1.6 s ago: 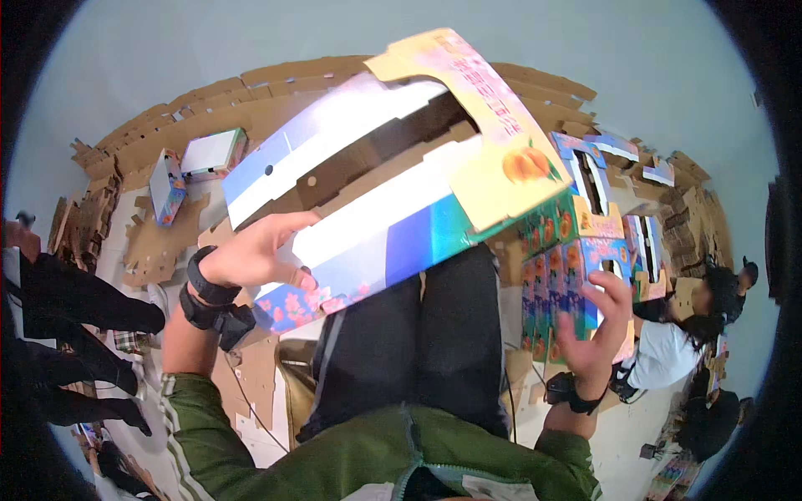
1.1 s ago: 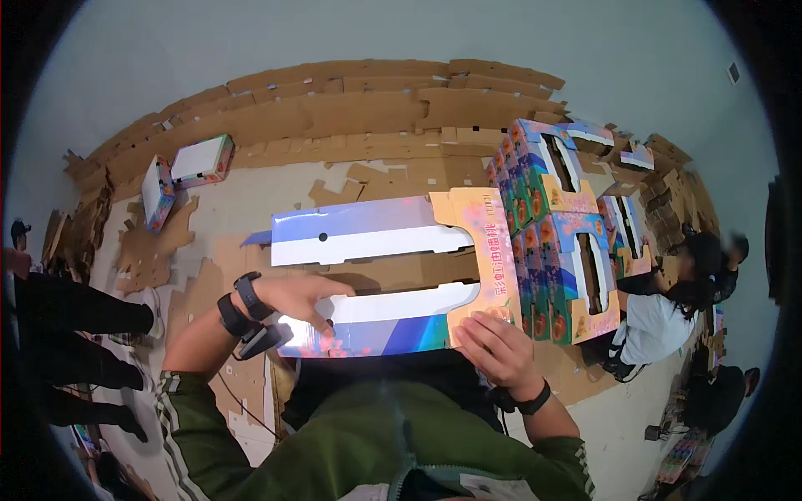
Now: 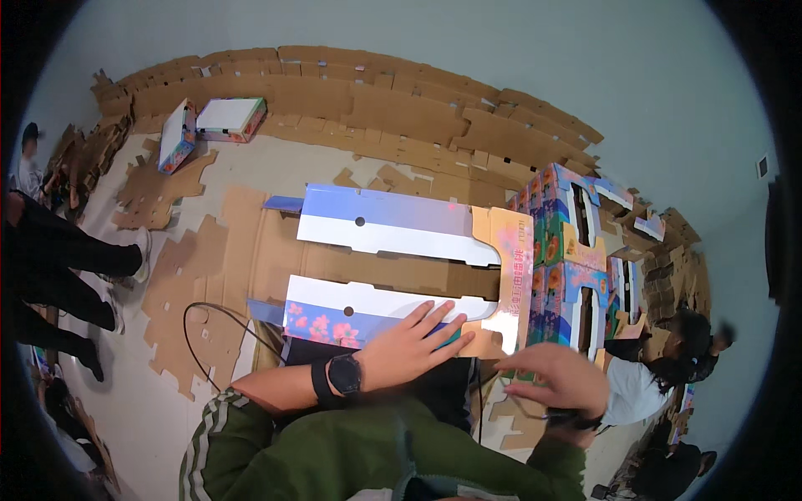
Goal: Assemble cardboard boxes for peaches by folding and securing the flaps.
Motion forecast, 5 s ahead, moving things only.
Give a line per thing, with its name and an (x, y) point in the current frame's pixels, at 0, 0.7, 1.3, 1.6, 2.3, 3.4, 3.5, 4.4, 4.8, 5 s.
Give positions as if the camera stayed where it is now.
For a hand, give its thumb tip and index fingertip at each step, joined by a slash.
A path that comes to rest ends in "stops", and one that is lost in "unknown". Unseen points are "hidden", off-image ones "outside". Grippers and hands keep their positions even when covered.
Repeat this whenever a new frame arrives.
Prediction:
left hand: (432, 352)/(471, 332) (345, 321)/(337, 299) (323, 298)/(287, 254) (344, 303)/(308, 265) (338, 295)/(305, 259) (342, 333)/(346, 276) (342, 334)/(348, 277) (350, 339)/(360, 294) (339, 337)/(361, 306) (341, 340)/(363, 302)
right hand: (501, 390)/(496, 359) (470, 265)/(497, 206) (472, 267)/(505, 210) (469, 258)/(504, 205) (350, 225)/(339, 186) (380, 191)/(368, 164) (385, 190)/(372, 166) stops

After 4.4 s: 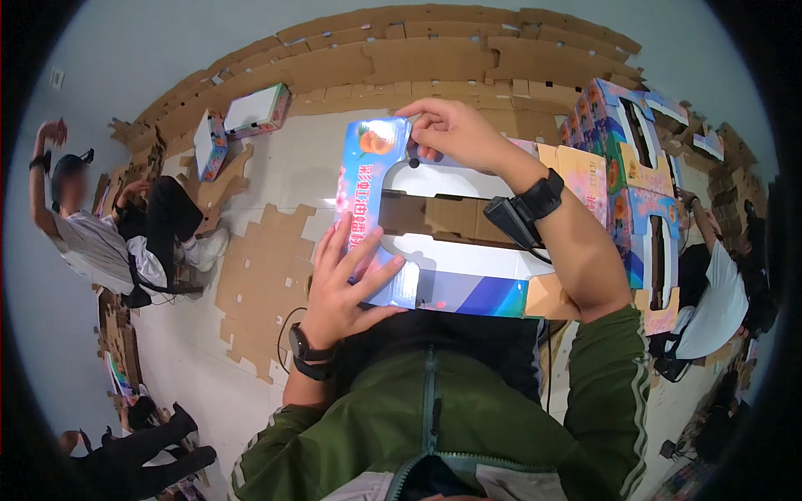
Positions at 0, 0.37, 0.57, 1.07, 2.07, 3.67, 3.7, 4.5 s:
colorful printed cardboard peach box: (464, 220) (462, 222) (462, 220) (465, 221) (461, 227) (445, 173) stops
left hand: (403, 307)/(404, 259) (394, 306)/(408, 271) (396, 308)/(410, 267) (411, 299)/(415, 251) (430, 304)/(437, 248) (409, 261)/(417, 196) (409, 261)/(416, 196) (438, 264)/(429, 193)
right hand: (414, 137)/(396, 120) (414, 140)/(396, 123) (414, 141)/(397, 123) (403, 138)/(410, 122) (385, 161)/(399, 142) (495, 229)/(501, 189) (495, 229)/(501, 190) (503, 186)/(489, 116)

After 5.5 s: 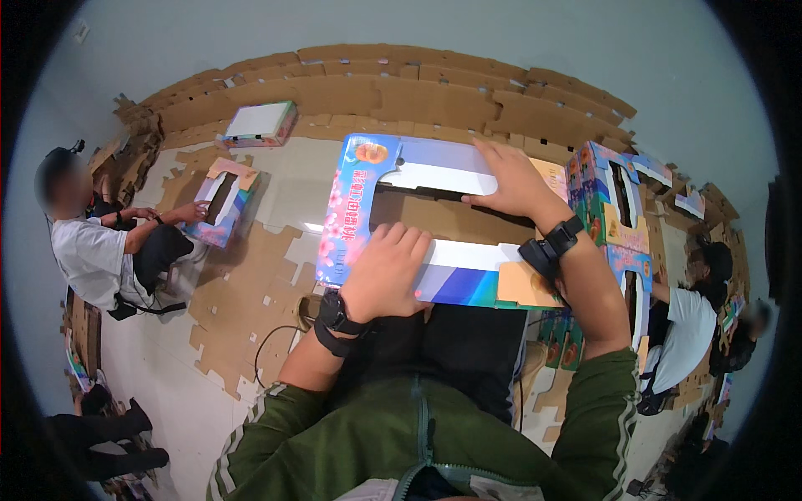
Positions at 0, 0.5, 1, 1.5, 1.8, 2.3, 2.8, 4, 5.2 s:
left hand: (425, 299)/(429, 240) (425, 299)/(431, 241) (427, 298)/(435, 237) (460, 307)/(465, 226) (461, 303)/(462, 239) (456, 299)/(460, 237) (460, 315)/(457, 241) (363, 231)/(350, 218) (334, 249)/(341, 218)
right hand: (467, 202)/(477, 140) (463, 197)/(460, 144) (469, 193)/(470, 142) (455, 204)/(449, 139) (459, 188)/(440, 133) (453, 188)/(443, 131) (561, 226)/(575, 189) (542, 284)/(550, 252) (564, 285)/(567, 266)

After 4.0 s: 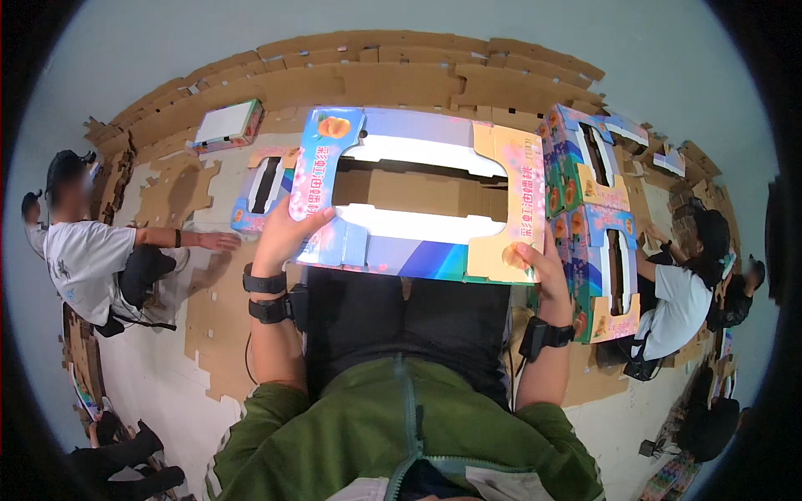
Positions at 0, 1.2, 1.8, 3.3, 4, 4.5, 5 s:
left hand: (331, 212)/(318, 201) (306, 233)/(310, 203) (304, 236)/(306, 209) (399, 287)/(403, 210) (416, 278)/(405, 208) (418, 265)/(389, 210) (417, 274)/(389, 211)
right hand: (518, 245)/(524, 214) (539, 243)/(542, 225) (491, 423)/(489, 433) (453, 237)/(467, 206) (447, 250)/(467, 211) (460, 233)/(468, 213) (423, 277)/(444, 211)

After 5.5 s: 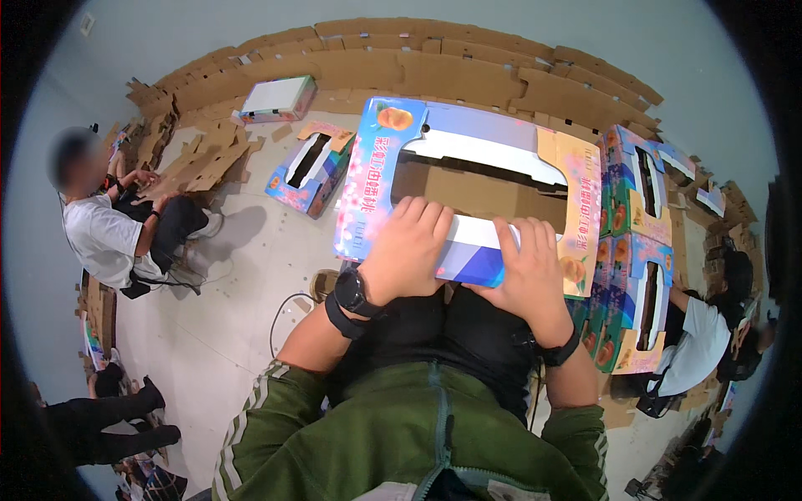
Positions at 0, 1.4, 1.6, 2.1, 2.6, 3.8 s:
left hand: (440, 271)/(448, 213) (427, 278)/(444, 220) (428, 279)/(443, 221) (434, 280)/(446, 210) (484, 297)/(506, 234) (407, 279)/(422, 203)
right hand: (469, 279)/(500, 220) (493, 188)/(485, 116) (492, 188)/(486, 115) (535, 210)/(536, 133) (532, 203)/(541, 139) (521, 307)/(546, 244)

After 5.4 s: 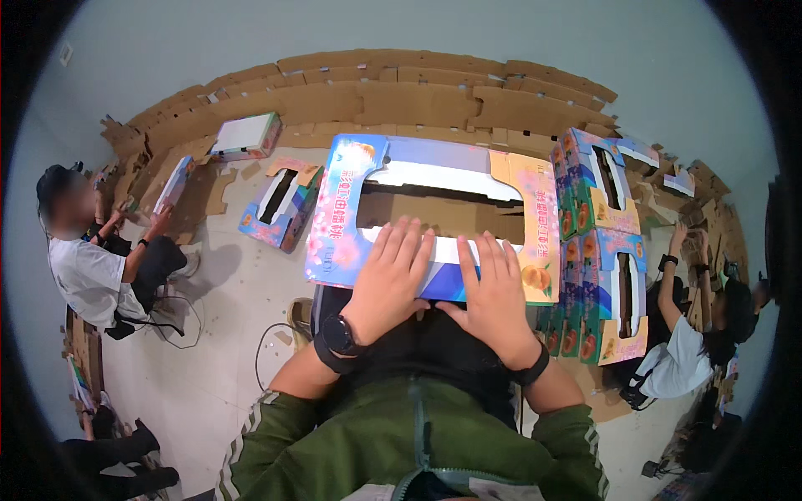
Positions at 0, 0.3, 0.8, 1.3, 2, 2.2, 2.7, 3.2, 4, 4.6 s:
left hand: (426, 309)/(433, 234) (422, 300)/(431, 239) (420, 296)/(430, 239) (420, 296)/(430, 238) (436, 298)/(455, 237) stops
right hand: (440, 305)/(464, 241) (446, 300)/(463, 243) (448, 295)/(467, 244) (447, 296)/(464, 243) (453, 304)/(465, 246) (494, 333)/(482, 264) (454, 204)/(445, 137) (451, 203)/(444, 141) (499, 213)/(502, 149) (497, 210)/(499, 150)

